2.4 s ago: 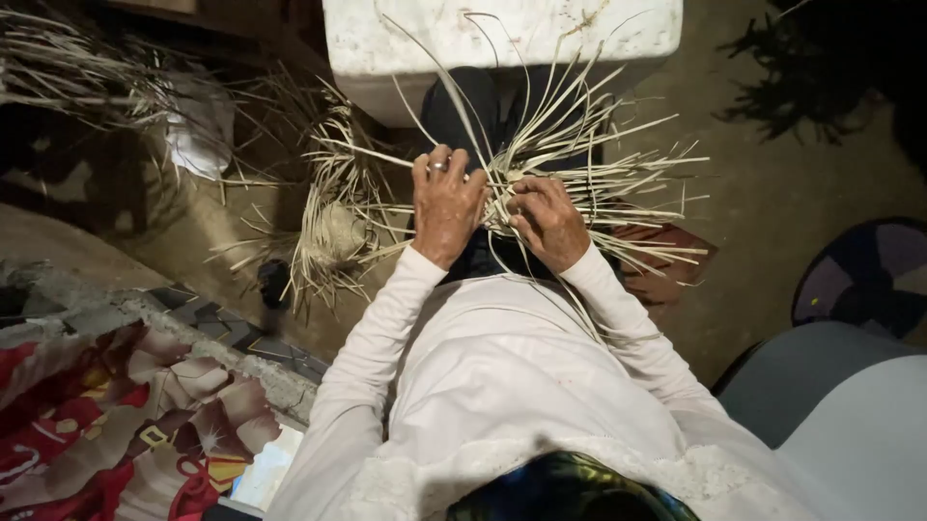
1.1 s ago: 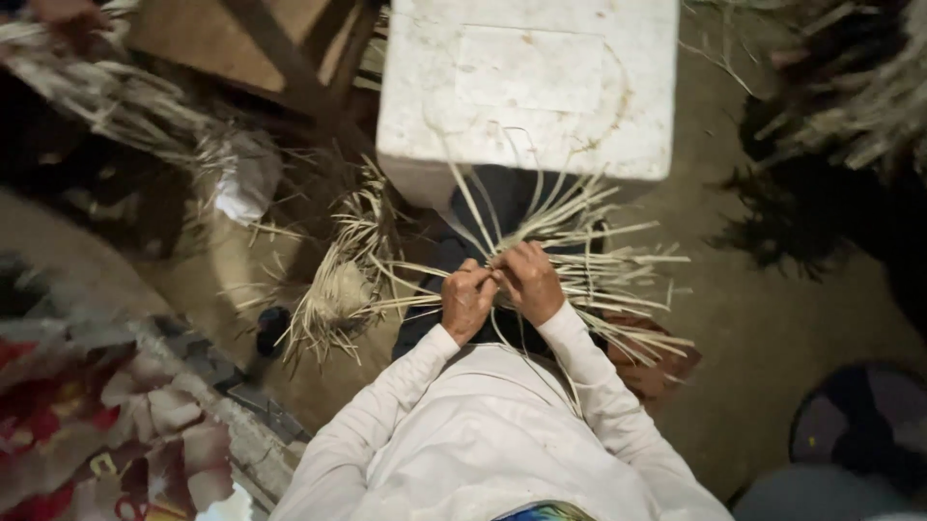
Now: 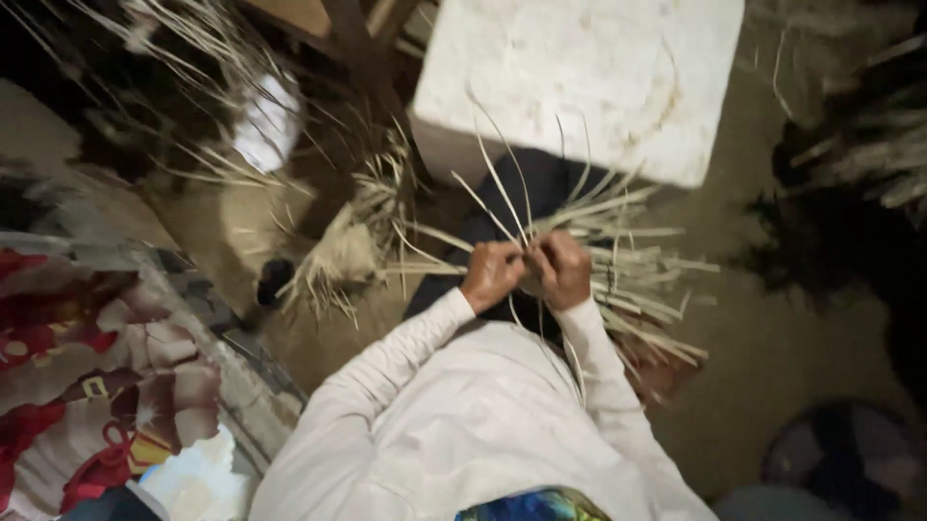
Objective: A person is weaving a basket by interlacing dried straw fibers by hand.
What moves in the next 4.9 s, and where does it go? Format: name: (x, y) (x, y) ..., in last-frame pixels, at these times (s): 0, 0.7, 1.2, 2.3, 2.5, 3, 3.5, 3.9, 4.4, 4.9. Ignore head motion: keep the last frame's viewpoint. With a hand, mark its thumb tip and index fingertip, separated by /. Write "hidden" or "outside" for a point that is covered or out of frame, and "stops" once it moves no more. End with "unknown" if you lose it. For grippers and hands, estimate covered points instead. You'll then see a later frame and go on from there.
right hand: (532, 247)/(535, 249) (577, 250)/(576, 255) (533, 271)/(544, 274) (534, 242)/(541, 233) (520, 247)/(527, 239) (546, 253)/(549, 267) (528, 275)/(536, 277) (530, 242)/(533, 258) (526, 245)/(541, 242) (534, 248)/(537, 249)

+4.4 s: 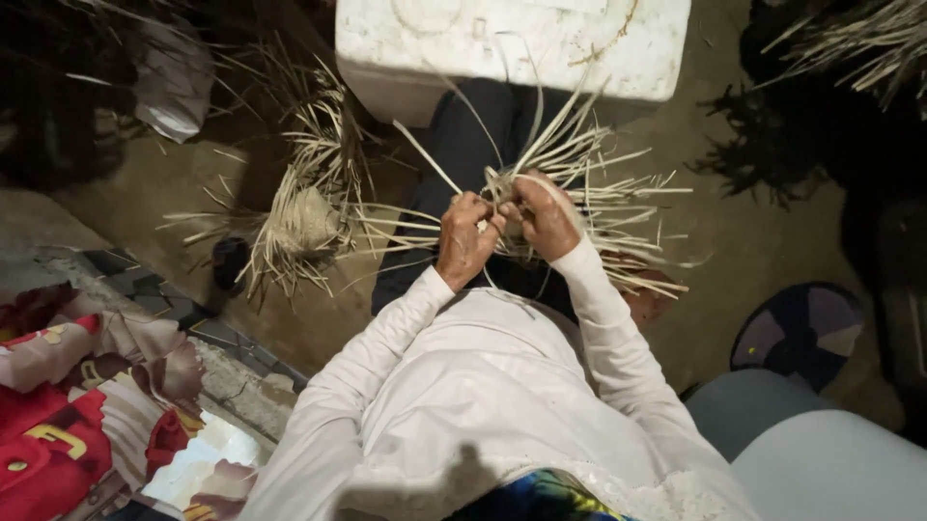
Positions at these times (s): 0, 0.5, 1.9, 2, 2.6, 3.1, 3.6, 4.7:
right hand: (498, 206)/(513, 200) (507, 210)/(511, 210) (774, 255)/(667, 236) (681, 243)/(629, 186) (512, 232)/(515, 232) (518, 210)/(509, 197) (498, 207)/(518, 209) (477, 307)/(468, 296)

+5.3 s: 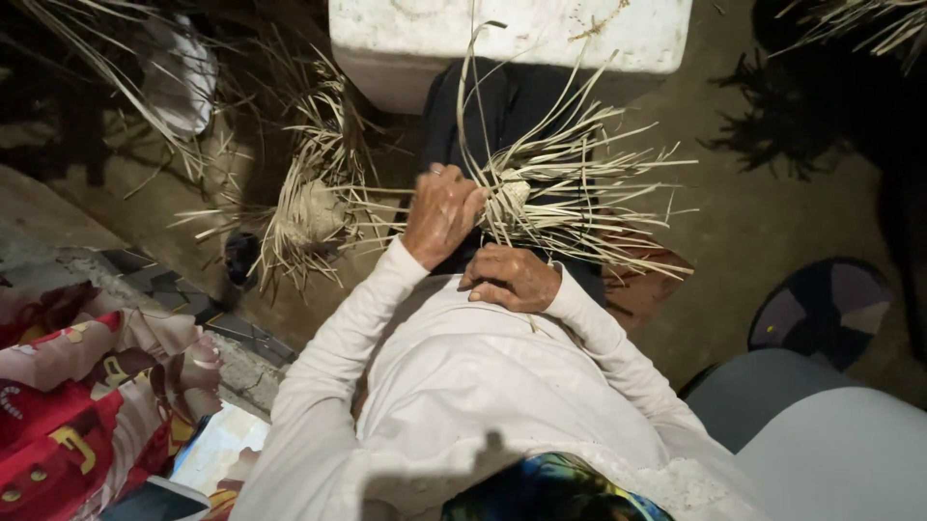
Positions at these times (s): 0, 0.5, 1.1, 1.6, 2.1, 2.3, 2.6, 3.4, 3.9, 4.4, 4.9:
left hand: (486, 192)/(472, 202) (481, 214)/(480, 213) (486, 215)/(486, 208) (488, 210)/(490, 212) (488, 207)/(490, 208) (489, 210)/(492, 212) (494, 215)/(489, 214) (489, 200)/(490, 202) (489, 200)/(481, 214) (496, 208)/(493, 206) (487, 197)/(487, 204)
right hand: (470, 297)/(473, 288) (481, 291)/(470, 278) (481, 210)/(486, 206) (492, 229)/(493, 227) (503, 226)/(510, 222) (501, 211)/(507, 217) (491, 198)/(495, 209) (493, 213)/(500, 212) (503, 222)/(521, 221) (489, 197)/(498, 185) (501, 216)/(508, 213)

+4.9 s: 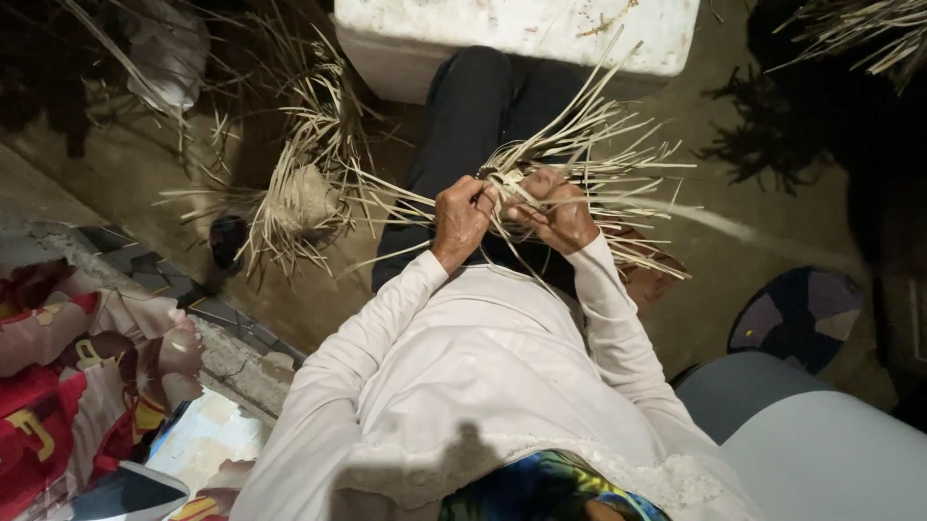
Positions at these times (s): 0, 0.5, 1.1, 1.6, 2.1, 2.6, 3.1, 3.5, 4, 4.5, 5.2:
partly woven straw basket: (510, 191) (512, 188) (523, 191) (519, 197) (527, 189) (520, 185) stops
left hand: (492, 187)/(492, 194) (491, 187)/(491, 199) (509, 203)/(502, 213) (498, 192)/(493, 201) (517, 186)/(505, 192) (507, 179)/(492, 190) (508, 183)/(500, 179) (509, 183)/(504, 176) (513, 190)/(507, 184) (508, 196)/(504, 197) (465, 164)/(458, 182)
right hand: (508, 207)/(515, 204) (521, 209)/(530, 201) (516, 198)/(526, 209) (782, 224)/(715, 211) (538, 210)/(526, 193) (528, 210)/(529, 199) (519, 181)/(520, 175) (527, 181)/(532, 175) (514, 182)/(524, 179) (477, 221)/(489, 216) (534, 291)/(528, 283)

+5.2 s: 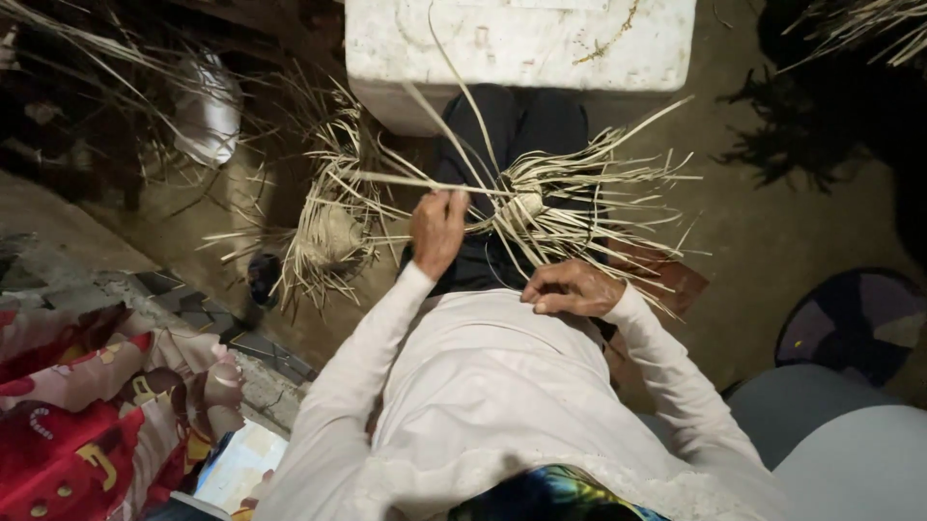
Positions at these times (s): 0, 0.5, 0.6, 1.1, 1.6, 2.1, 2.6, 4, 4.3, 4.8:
left hand: (463, 194)/(459, 212) (493, 207)/(481, 215) (489, 210)/(484, 219) (489, 221)/(488, 223) (497, 225)/(499, 228) (501, 224)/(504, 227) (497, 218)/(501, 219) (497, 218)/(499, 215) (502, 217)/(499, 222) (500, 216)/(493, 225)
right hand: (536, 309)/(530, 302) (520, 307)/(513, 299) (521, 307)/(512, 298) (508, 254)/(506, 243) (497, 222)/(505, 216) (505, 236)/(511, 236) (525, 238)/(537, 248) (497, 222)/(507, 211) (505, 236)/(516, 239) (523, 237)/(541, 248)

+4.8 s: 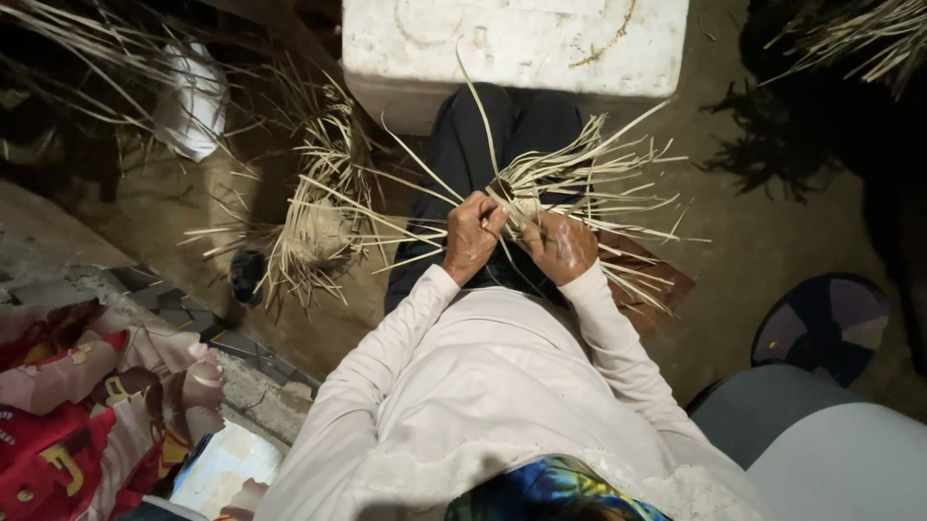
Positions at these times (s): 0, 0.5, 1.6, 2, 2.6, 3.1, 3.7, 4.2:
right hand: (527, 229)/(544, 240) (505, 206)/(522, 218) (535, 227)/(541, 215) (532, 232)/(538, 231) (519, 212)/(527, 216) (527, 215)/(523, 199) (565, 275)/(551, 265) (507, 212)/(503, 207)

